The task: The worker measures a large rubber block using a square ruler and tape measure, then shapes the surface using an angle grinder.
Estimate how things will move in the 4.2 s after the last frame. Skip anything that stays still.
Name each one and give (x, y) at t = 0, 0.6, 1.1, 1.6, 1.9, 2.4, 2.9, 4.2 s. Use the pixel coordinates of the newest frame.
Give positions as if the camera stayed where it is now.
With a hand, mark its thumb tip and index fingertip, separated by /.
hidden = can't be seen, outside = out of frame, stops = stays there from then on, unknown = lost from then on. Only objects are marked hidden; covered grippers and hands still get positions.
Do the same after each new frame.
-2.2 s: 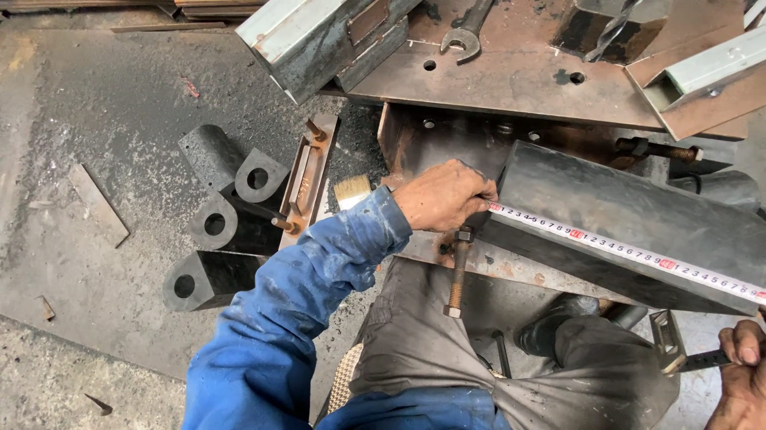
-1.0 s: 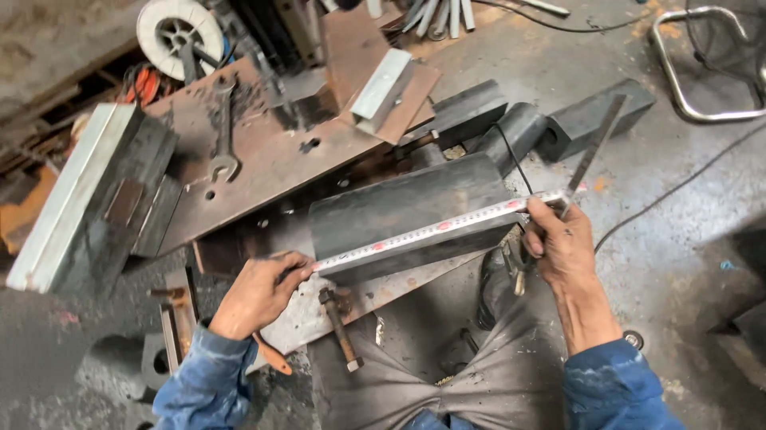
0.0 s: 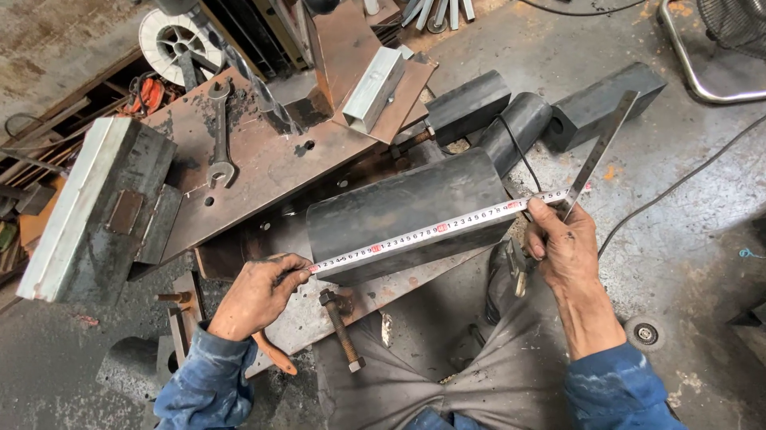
white tape measure strip: (445, 227) (445, 226) (446, 226) (441, 227) (384, 128) (285, 95) (342, 36) (627, 212)
metal square ruler: (583, 177) (587, 183) (588, 183) (576, 176) (575, 209) (655, 270) (586, 299) (511, 178)
large black rubber block: (407, 215) (407, 215) (407, 215) (407, 215) (407, 215) (414, 196) (425, 189) (434, 187)
left hand: (306, 275)/(307, 266) (303, 270)/(306, 262) (306, 267)/(308, 260) (302, 278)/(305, 268) (295, 266)/(291, 258) (318, 199)/(304, 206) (342, 194)/(325, 198) (493, 183)/(506, 161)
right hand: (534, 203)/(535, 207) (537, 204)/(535, 206) (538, 203)/(536, 208) (533, 201)/(531, 207) (559, 209)/(528, 207) (661, 251)/(610, 238) (654, 286)/(613, 295) (510, 210)/(512, 196)

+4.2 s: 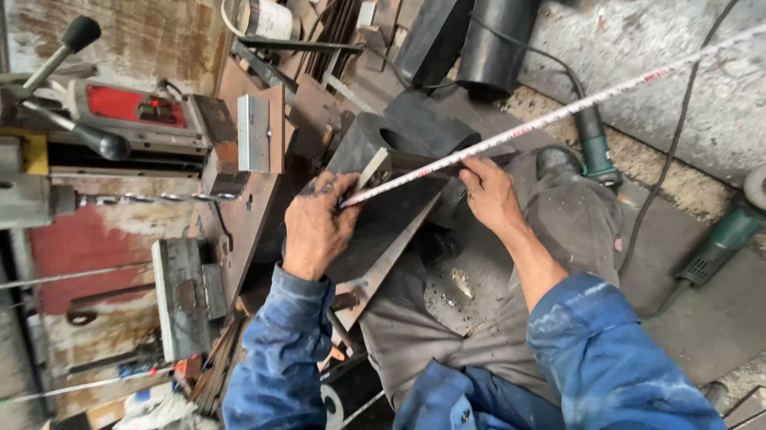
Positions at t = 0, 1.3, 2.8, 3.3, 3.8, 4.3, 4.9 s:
white tape measure strip: (551, 117) (458, 151) (502, 139) (485, 140) (499, 127) (503, 117) (468, 124)
left hand: (358, 204)/(355, 178) (350, 192)/(351, 169) (363, 197)/(358, 178) (369, 192)/(361, 177) (372, 193)/(362, 178) (375, 197)/(362, 181) (368, 209)/(354, 198)
right hand: (465, 172)/(461, 156) (447, 184)/(443, 164) (449, 188)/(444, 168) (453, 185)/(447, 164) stops

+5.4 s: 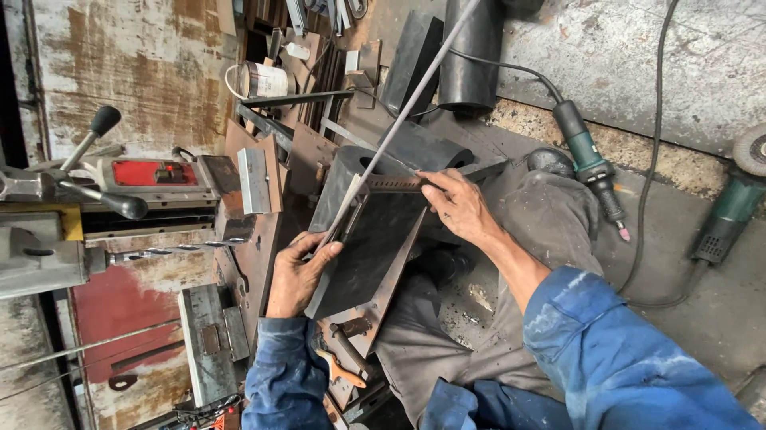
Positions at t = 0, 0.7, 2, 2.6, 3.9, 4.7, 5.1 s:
white tape measure strip: (401, 119) (297, 146) (244, 232) (233, 243) (395, 135) (420, 155) (435, 149)
metal square ruler: (385, 183) (385, 183) (396, 162) (402, 166) (382, 193) stops
left hand: (339, 248)/(335, 238) (307, 269)/(305, 258) (295, 299)/(319, 314) (299, 307)/(310, 316) (336, 226)/(330, 211) (333, 232)/(324, 215) (335, 232)/(326, 216)
right hand: (427, 189)/(420, 174) (429, 188)/(422, 181) (416, 221)/(396, 184) (421, 223)/(402, 187) (414, 202)/(413, 189) (419, 197)/(412, 185) (431, 191)/(427, 171)

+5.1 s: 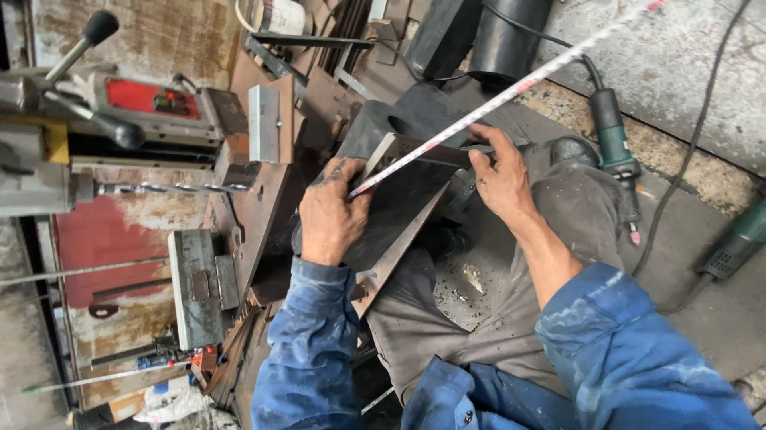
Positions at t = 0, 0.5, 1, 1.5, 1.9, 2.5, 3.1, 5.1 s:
white tape measure strip: (497, 102) (495, 102) (491, 87) (490, 96) (491, 100) (497, 106) (481, 102) (391, 74)
angle grinder with green disc: (739, 239) (739, 239) (739, 239) (739, 239) (739, 239) (739, 239) (739, 239) (702, 272)
left hand: (370, 183)/(363, 165) (378, 184)/(371, 164) (389, 176)/(376, 165) (388, 180)/(375, 168) (389, 184)/(376, 172) (388, 185)/(377, 170) (385, 186)/(374, 172) (362, 121)/(361, 114)
right hand: (473, 152)/(472, 129) (487, 152)/(480, 142) (483, 166)/(488, 160) (481, 171)/(480, 152) (480, 173)/(478, 155) (480, 172)/(477, 153) (475, 172)/(479, 156) (697, 253)/(713, 263)

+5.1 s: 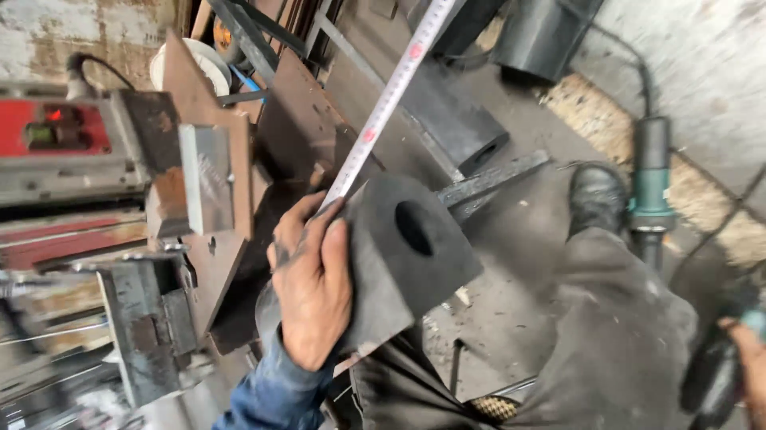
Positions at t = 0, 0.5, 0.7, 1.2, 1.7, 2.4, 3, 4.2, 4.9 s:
white tape measure strip: (385, 105) (348, 114) (242, 230) (326, 314) (334, 299) (375, 387) stops
large black rubber block: (377, 263) (388, 276) (388, 276) (388, 276) (388, 276) (409, 303) (309, 346) (389, 333) (389, 333)
angle grinder with green disc: (724, 364) (707, 393) (697, 409) outside outside outside outside outside outside
left hand: (334, 228)/(334, 203) (179, 387)/(159, 359) outside outside outside/(292, 420) (227, 424)/(268, 402) (78, 429)/(137, 417) unknown

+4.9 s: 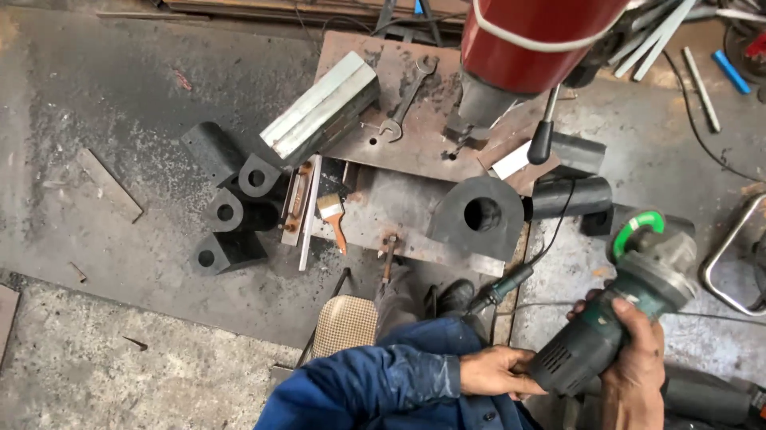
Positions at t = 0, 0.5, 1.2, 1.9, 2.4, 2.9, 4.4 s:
angle grinder with green disc: (620, 308) (560, 238) (526, 227) (532, 238) (536, 244) (537, 243) (506, 235)
left hand: (539, 391)/(546, 385) (545, 340)/(544, 327) (538, 245)/(545, 258) (540, 252)/(544, 257) (545, 257)/(546, 261) (546, 257)/(547, 267) (521, 250)/(524, 257)
right hand: (620, 306)/(604, 293) (548, 240)/(550, 237) (528, 253)/(528, 236) (534, 263)/(530, 243) (538, 267)/(536, 245) (537, 267)/(536, 244) (512, 260)/(512, 234)

